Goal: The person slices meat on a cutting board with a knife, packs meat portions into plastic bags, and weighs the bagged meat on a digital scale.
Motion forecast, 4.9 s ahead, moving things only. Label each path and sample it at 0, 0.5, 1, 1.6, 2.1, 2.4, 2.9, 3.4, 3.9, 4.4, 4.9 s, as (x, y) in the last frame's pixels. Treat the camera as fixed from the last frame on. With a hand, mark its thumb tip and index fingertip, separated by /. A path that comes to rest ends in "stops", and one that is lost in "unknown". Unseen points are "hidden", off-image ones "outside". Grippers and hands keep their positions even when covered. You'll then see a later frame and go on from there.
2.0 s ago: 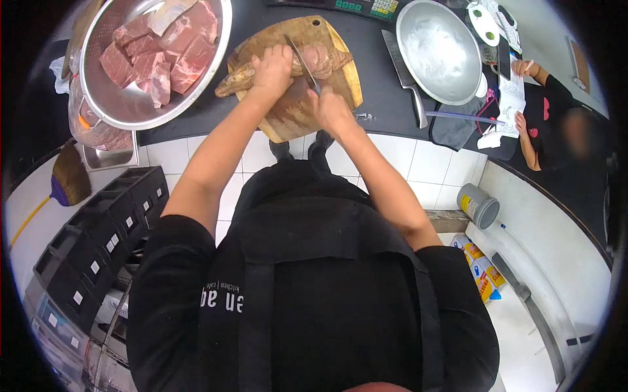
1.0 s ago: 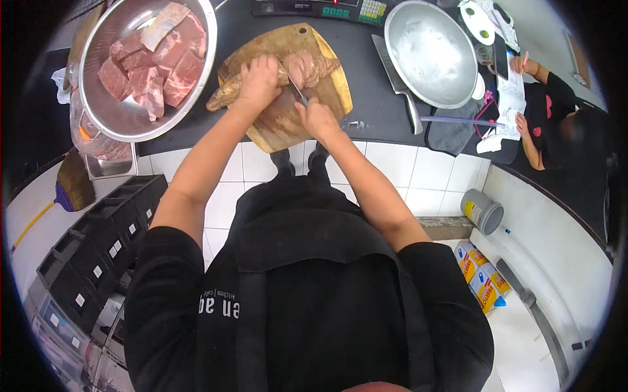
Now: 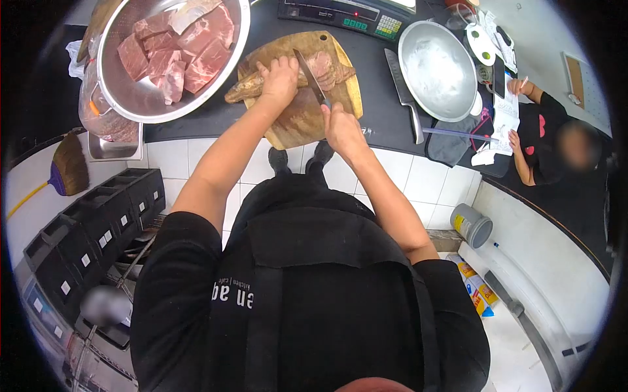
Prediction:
kitchen knife with grey handle: (314, 82) (309, 77) (308, 80) (311, 92) (333, 102) (317, 103) (290, 106) hidden hidden hidden hidden
translucent plastic drawer: (47, 316) (47, 316) (47, 316) (47, 316) (47, 316) (47, 316) (47, 316) (47, 316) (47, 316) (56, 340) hidden
left hand: (290, 81)/(291, 64) (292, 88)/(293, 64) (293, 85)/(294, 65) (292, 89)/(294, 62) (294, 88)/(289, 53) (378, 146)/(397, 117) (242, 385)/outside (96, 360)/(83, 353) (55, 338)/(52, 319) (64, 335)/(59, 325) (61, 337)/(58, 328)
right hand: (324, 106)/(334, 115) (314, 98)/(325, 106) (314, 99)/(324, 106) (313, 106)/(321, 113) (345, 117)/(357, 118) (359, 117)/(368, 124) (302, 121)/(303, 104) (91, 340)/(89, 342) (50, 331)/(48, 335) unknown

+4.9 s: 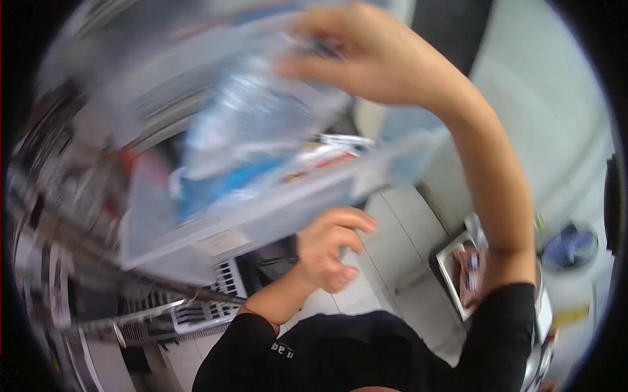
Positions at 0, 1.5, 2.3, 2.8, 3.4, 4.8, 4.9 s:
blue pack of plastic bags: (250, 132) (517, 389) (520, 364) stops
left hand: (353, 269)/(353, 245) (509, 388)/(518, 381) (514, 379)/(518, 371) (522, 365)/(524, 363) (539, 326)/(538, 317) (516, 384)/(527, 377) (510, 386)/(519, 380)
right hand: (292, 61)/(292, 43) (529, 389)/(530, 386) (545, 329)/(548, 321) (517, 382)/(516, 380) (510, 387)/(510, 385) stops

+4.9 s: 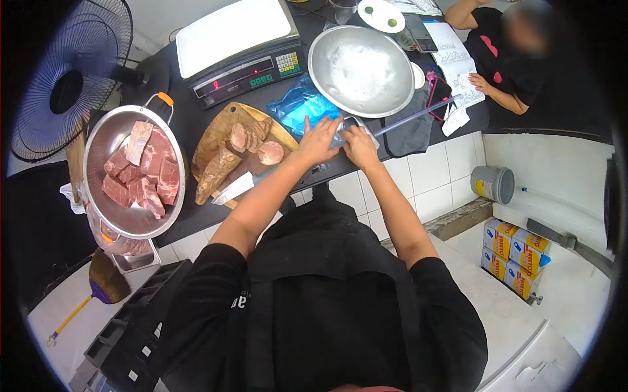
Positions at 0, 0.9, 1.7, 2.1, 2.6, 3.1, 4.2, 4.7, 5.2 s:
blue pack of plastic bags: (306, 111) (297, 103) (302, 98) (285, 95) stops
clear plastic bag: (345, 127) (360, 89) (319, 78) (300, 85) (291, 90) (283, 80) (277, 105) (220, 125) (206, 126)
left hand: (338, 149)/(343, 119) (329, 140)/(316, 101) (284, 82)/(278, 74) (288, 75)/(290, 81) (249, 125)/(255, 122) (240, 104)/(246, 105) (260, 115)/(267, 110) (197, 121)/(198, 116) (193, 128)/(191, 117)
right hand: (344, 140)/(343, 134) (393, 44)/(391, 54) (347, 40)/(338, 43) (315, 51)/(308, 57) (337, 37)/(335, 40) (351, 48)/(353, 48) (287, 90)/(282, 86) (243, 129)/(253, 125) (225, 141)/(235, 130)

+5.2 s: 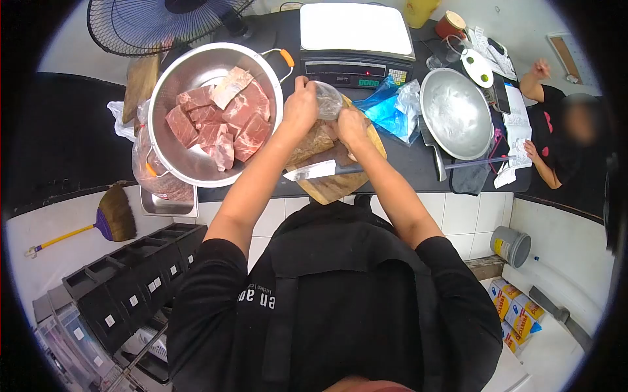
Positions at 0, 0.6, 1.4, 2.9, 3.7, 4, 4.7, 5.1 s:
clear plastic bag: (326, 101) (319, 96) (364, 97) (366, 29) (368, 33) stops
bunch of cooked meat slices: (341, 127) (335, 116) (370, 107) (367, 31) stops
left hand: (311, 97)/(312, 87) (308, 98)/(308, 83) (365, 117)/(369, 87) (378, 47)/(374, 35) (340, 121)/(355, 107) (334, 123)/(345, 112) (344, 117)/(357, 112) (340, 120)/(353, 115)
right hand: (329, 123)/(340, 117) (331, 121)/(332, 122) (368, 108)/(369, 97) (370, 28)/(372, 29) (376, 132)/(374, 132) (370, 131)/(368, 127) (372, 122)/(368, 120) (360, 122)/(362, 120)

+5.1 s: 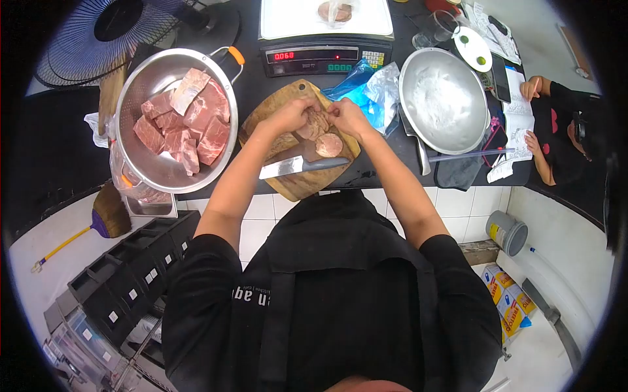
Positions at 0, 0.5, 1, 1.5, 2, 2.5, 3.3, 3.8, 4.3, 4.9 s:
round slice of cooked meat: (325, 118) (329, 123) (347, 109) (352, 18) hidden hidden hidden hidden hidden hidden
small piece of cooked meat: hidden hidden (340, 124) hidden hidden hidden (342, 123) (351, 84) (347, 13) (344, 12)
left hand: (302, 115)/(318, 108) (307, 115)/(319, 108) (306, 108)/(318, 100) (340, 21)/(347, 6) (354, 79)/(354, 58) (338, 155)/(341, 136) (297, 107)/(296, 91) (302, 106)/(299, 90) (286, 107)/(281, 92) (278, 120)/(273, 105)
right hand: (327, 115)/(331, 111) (330, 121)/(337, 120) (354, 104)/(351, 104) (358, 14)/(358, 15) (374, 28)/(373, 29) (359, 103)/(360, 99) (341, 127)/(350, 123) (357, 84)/(355, 84) (349, 8)/(350, 10) (363, 19)/(364, 19)

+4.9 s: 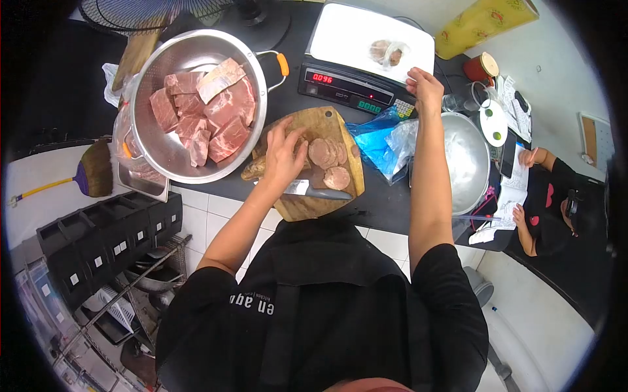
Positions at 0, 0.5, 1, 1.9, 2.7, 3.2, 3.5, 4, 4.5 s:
clear plastic bag: (388, 53) (388, 53) (388, 53) (388, 53) (393, 41) (408, 45) (414, 65) (400, 107) (394, 127)
bunch of cooked meat slices: (383, 52) (383, 52) (383, 52) (383, 52) (389, 46) (395, 58) (407, 88) hidden hidden
left hand: (304, 145)/(304, 128) (305, 144)/(305, 128) (298, 103)/(287, 102) (399, 18)/(386, 20) (400, 43)/(394, 21) (437, 32)/(427, 24) (395, 77)/(348, 6) (421, 138)/(422, 108) (401, 138)/(397, 122)
right hand: (411, 71)/(410, 70) (416, 74)/(416, 75) (418, 71)/(421, 66) (411, 66)/(418, 61) (408, 32)/(408, 33) (405, 46)/(439, 23) (418, 41)/(433, 53) (397, 79)/(420, 89) (413, 173)/(427, 159)

